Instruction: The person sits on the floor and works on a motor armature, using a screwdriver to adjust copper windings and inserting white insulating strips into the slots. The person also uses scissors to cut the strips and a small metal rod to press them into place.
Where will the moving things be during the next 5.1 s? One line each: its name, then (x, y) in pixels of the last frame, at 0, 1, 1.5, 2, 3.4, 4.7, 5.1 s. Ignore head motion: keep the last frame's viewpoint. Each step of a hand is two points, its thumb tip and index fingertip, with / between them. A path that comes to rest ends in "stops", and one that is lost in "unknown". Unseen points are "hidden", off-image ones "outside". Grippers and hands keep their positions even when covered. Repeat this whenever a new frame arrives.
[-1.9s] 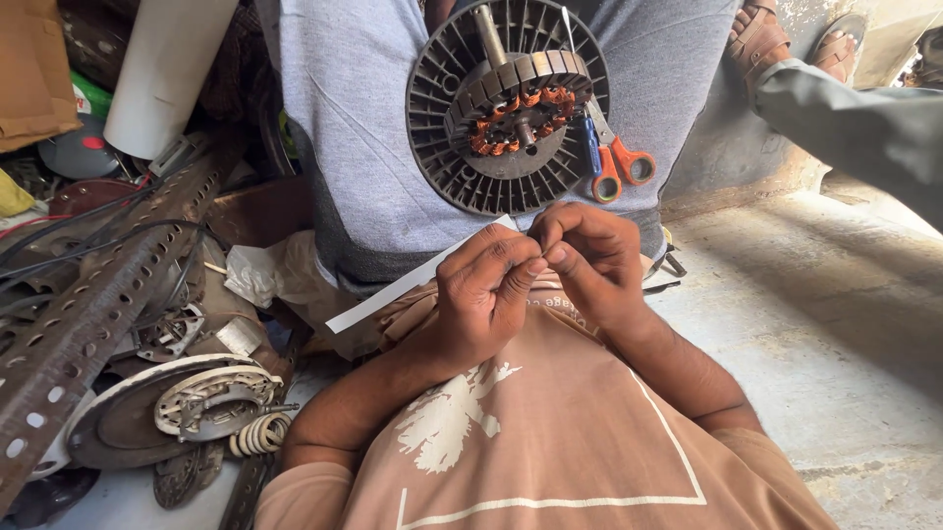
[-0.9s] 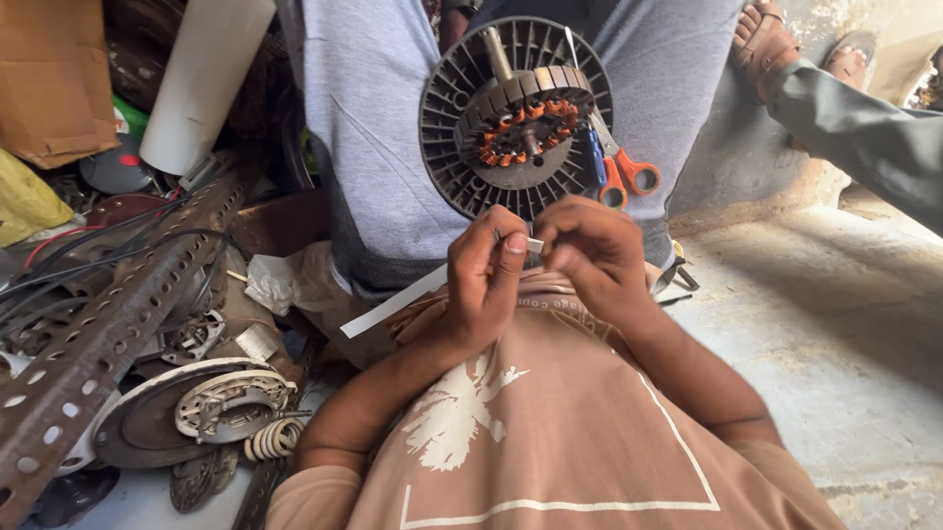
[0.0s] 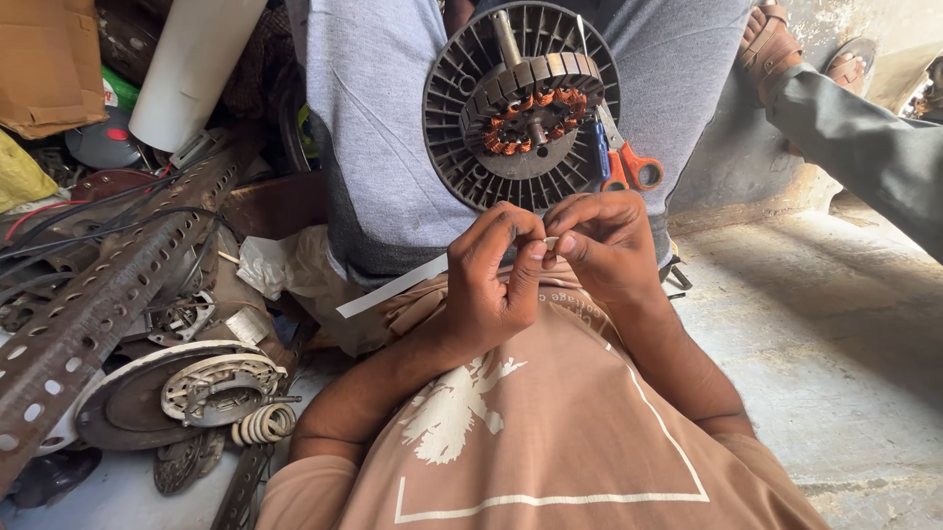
small folded white insulation piece: (550, 241) (553, 239) (551, 238) (566, 155) (521, 99) (517, 105) hidden
left hand: (541, 235)/(535, 240) (542, 234)/(540, 240) (542, 235)/(538, 233) (502, 130)/(480, 83) (504, 126)/(508, 86) (509, 113)/(505, 80) (504, 116)/(506, 80)
right hand: (563, 244)/(558, 232) (560, 244)/(557, 233) (553, 247)/(559, 229) (570, 158)/(586, 150) (525, 93)/(532, 91) (526, 110)/(515, 82) (537, 125)/(531, 102)

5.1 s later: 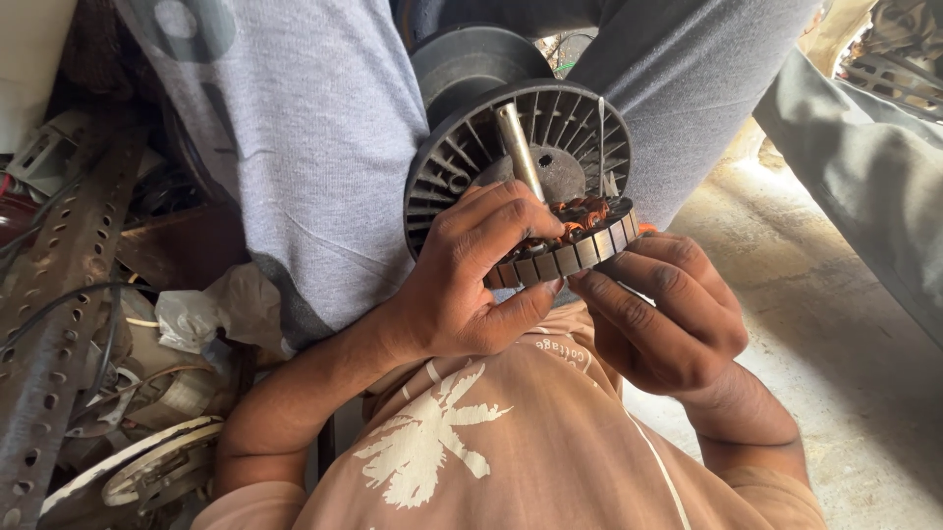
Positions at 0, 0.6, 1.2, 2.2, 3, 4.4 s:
copper-wound motor armature with steel shaft: (557, 246) (550, 237) (561, 232) (557, 238) (535, 232) (530, 232)
small folded white insulation piece: hidden hidden hidden (597, 274) (565, 269) hidden
left hand: (550, 278)/(555, 234) (567, 288)/(543, 231) (558, 278)/(550, 226) (560, 269)/(563, 205) (529, 268)/(532, 221) (534, 266)/(536, 214)
right hand: (585, 280)/(585, 267) (579, 276)/(596, 266) (551, 292)/(575, 300) (608, 263)/(619, 274) (579, 270)/(570, 264) (549, 266)/(550, 255)

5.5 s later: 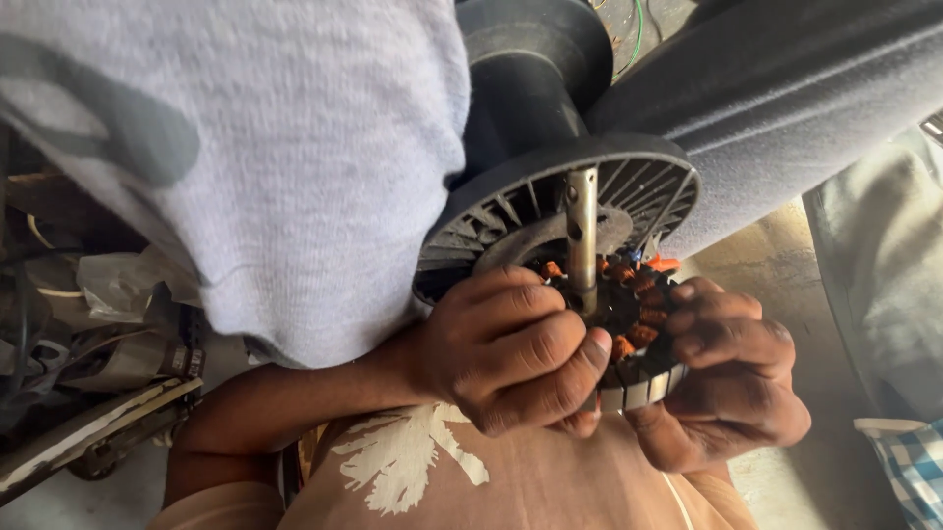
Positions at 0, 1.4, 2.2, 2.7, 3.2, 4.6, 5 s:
copper-wound motor armature with steel shaft: (604, 336) (608, 377) (635, 462) stops
orange-handled scissors: (657, 261) (657, 261) (666, 279) (666, 269) (567, 376) (530, 392) (526, 380)
long white insulating strip: hidden hidden (468, 505) outside outside outside (471, 522)
small cut white insulation piece: hidden hidden hidden hidden hidden (540, 425) (534, 406)
left hand: (596, 411)/(602, 337) (602, 429)/(628, 377) (484, 425)/(459, 410) (512, 467)/(504, 437) (547, 503)/(534, 467) (524, 439)/(521, 414) (519, 421)/(516, 394)
right hand: (629, 409)/(675, 393) (587, 397)/(631, 418) (664, 317)/(692, 313) (639, 312)/(687, 295) (562, 407)/(561, 384) (518, 407)/(504, 382) (514, 388)/(509, 368)

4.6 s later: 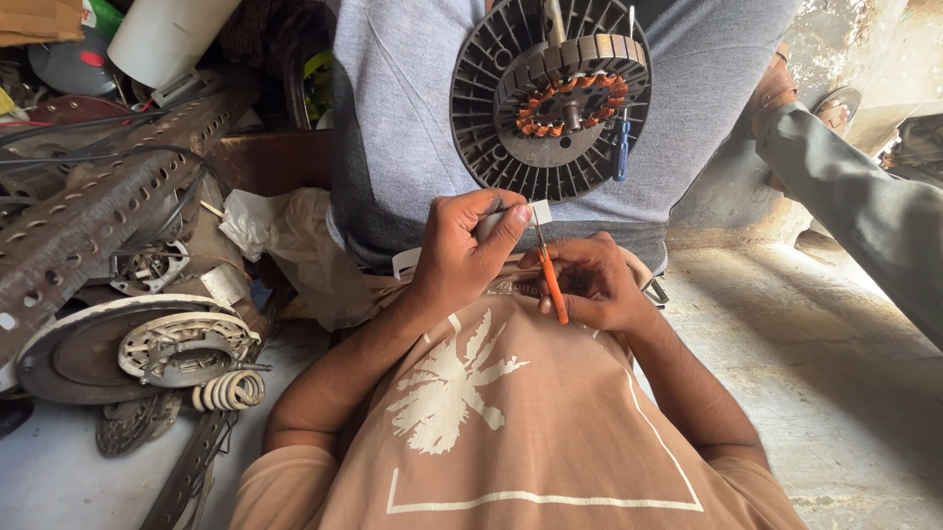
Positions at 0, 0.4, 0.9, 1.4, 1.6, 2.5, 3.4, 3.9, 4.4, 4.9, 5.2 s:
orange-handled scissors: (547, 265) (545, 263) (595, 239) (648, 154) (646, 148) (653, 158) stops
long white insulating strip: (479, 231) (476, 231) (389, 242) (411, 222) (468, 193) stops
small cut white insulation piece: (541, 212) (536, 209) (526, 151) (541, 155) (530, 152) (568, 203) (579, 248) (579, 256) (576, 253) (577, 247) (571, 243)
left hand: (525, 208)/(527, 218) (521, 205)/(523, 216) (513, 203)/(505, 188) (523, 165)/(536, 146) (522, 170)/(537, 149) (557, 202)/(556, 202) (573, 244)/(567, 241) (572, 257)/(572, 251) (575, 250)/(567, 252) (574, 247)/(569, 247) (574, 239)/(566, 239)
right hand: (543, 306)/(524, 266) (539, 298)/(532, 273) (585, 257)/(588, 215) (632, 190)/(666, 161) (633, 187)/(658, 177) (569, 211)/(573, 196) (595, 246)/(590, 237) (584, 258)/(579, 252) (585, 255)/(579, 250) (571, 246)/(570, 247) (575, 244)/(578, 236)

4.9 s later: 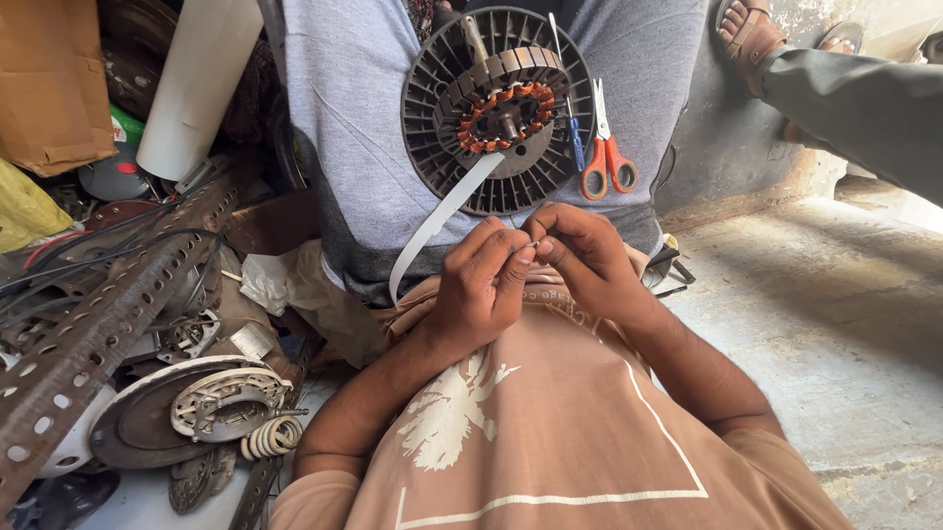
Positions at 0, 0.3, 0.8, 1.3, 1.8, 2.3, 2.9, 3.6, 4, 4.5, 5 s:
small cut white insulation piece: (533, 246) (528, 244) (520, 240) (521, 241) (528, 244) (535, 248) (546, 256) (537, 251) (543, 242) (531, 235) (539, 224)
left hand: (529, 246)/(527, 247) (528, 239)/(523, 240) (507, 227)/(509, 243) (519, 239)/(517, 239) (534, 252)/(528, 250) (533, 251)/(526, 246) (535, 255)/(533, 246) (526, 248)/(525, 245) (535, 241)/(532, 242) (520, 235)/(522, 233) (529, 219)/(523, 220)
right hand: (535, 246)/(535, 247) (538, 243)/(536, 235) (533, 251)/(529, 241) (533, 238)/(532, 231) (542, 245)/(539, 242) (548, 246)/(549, 239) (552, 255)/(551, 246) (547, 250)/(540, 246) (546, 242)/(539, 247) (532, 249)/(537, 234) (535, 241)/(544, 223)

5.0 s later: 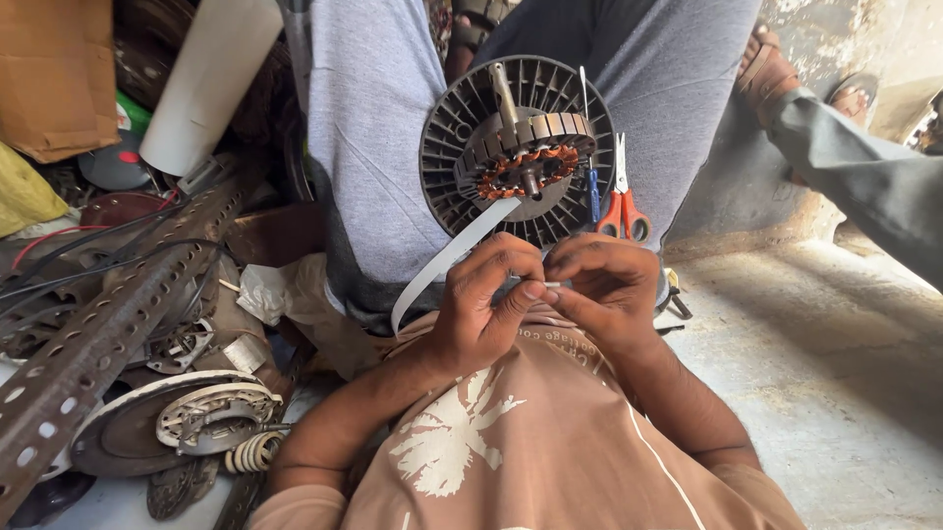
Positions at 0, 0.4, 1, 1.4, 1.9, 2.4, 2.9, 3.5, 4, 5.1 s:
copper-wound motor armature with steel shaft: (525, 156) (525, 156) (522, 155) (526, 165) (526, 170) (528, 169) (529, 169) (522, 179) (519, 178) (528, 169)
small cut white insulation piece: (553, 286) (584, 206) (545, 148) (536, 140) (525, 137) hidden hidden hidden hidden hidden
left hand: (543, 282)/(536, 278) (550, 168)/(543, 92) (521, 152)/(486, 79) (505, 145)/(507, 115) (507, 153)/(506, 122) (508, 155)/(504, 121) (505, 157)/(505, 122) (498, 163)/(498, 128) (509, 150)/(498, 127) (496, 137)/(510, 129)
right hand: (546, 294)/(556, 278) (590, 213)/(602, 210) (555, 146)/(559, 142) (547, 141)/(547, 130) (530, 137)/(532, 129) (533, 134)/(525, 124) (532, 149)/(524, 127) (520, 164)/(537, 146) (522, 156)/(538, 149) (518, 145)/(548, 137)

